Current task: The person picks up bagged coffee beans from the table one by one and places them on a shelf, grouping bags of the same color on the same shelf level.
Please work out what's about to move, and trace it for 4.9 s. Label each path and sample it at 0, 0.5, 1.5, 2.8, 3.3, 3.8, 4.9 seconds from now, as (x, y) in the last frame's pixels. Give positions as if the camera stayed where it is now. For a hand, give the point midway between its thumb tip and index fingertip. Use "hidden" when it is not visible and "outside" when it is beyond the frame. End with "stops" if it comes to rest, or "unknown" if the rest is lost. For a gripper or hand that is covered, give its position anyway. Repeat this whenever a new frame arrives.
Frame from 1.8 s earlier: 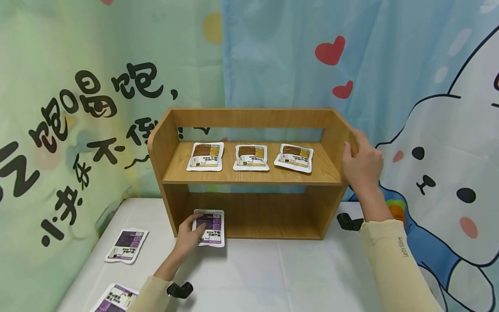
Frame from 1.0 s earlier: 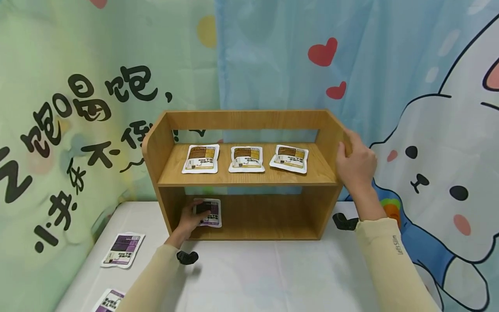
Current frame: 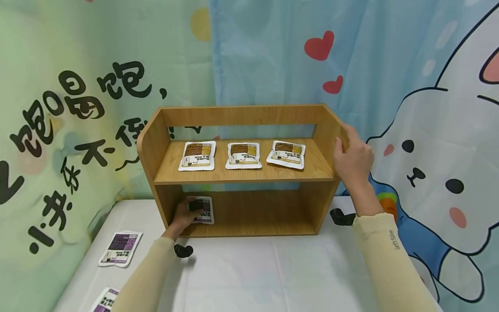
purple and white coffee bag: (121, 249) (121, 249) (121, 249) (121, 249) (122, 248) (124, 250) (145, 250)
left hand: (219, 201) (219, 201) (221, 204) (155, 221) (146, 223) (151, 226) (172, 236)

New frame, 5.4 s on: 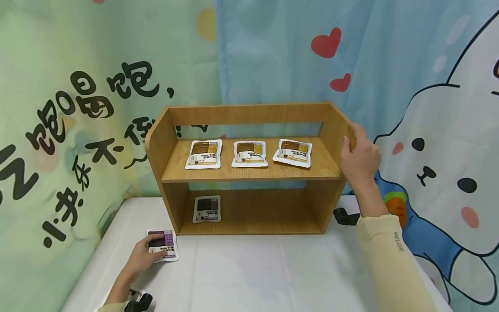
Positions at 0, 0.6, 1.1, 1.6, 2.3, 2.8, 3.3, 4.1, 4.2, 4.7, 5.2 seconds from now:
purple and white coffee bag: (161, 245) (173, 252) (202, 235) (226, 218) (243, 206) stops
left hand: (188, 238) (197, 244) (225, 230) (247, 213) (262, 202) (265, 203) (265, 203) (262, 204) (262, 204) (245, 217) (210, 244)

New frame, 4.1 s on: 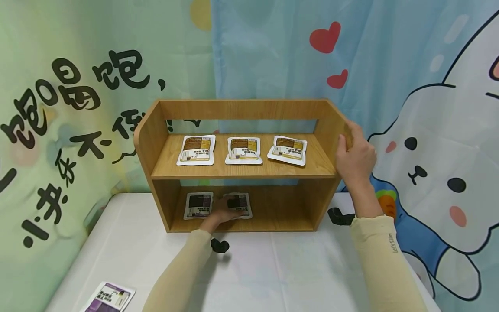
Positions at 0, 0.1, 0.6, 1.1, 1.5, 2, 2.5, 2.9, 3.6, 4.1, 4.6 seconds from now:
purple and white coffee bag: (107, 302) (107, 302) (107, 302) (107, 302) (107, 302) (109, 298) (112, 294) (139, 273) (194, 247) (211, 251) (220, 246)
left hand: (256, 201) (255, 201) (238, 215) (202, 242) (162, 263) unknown

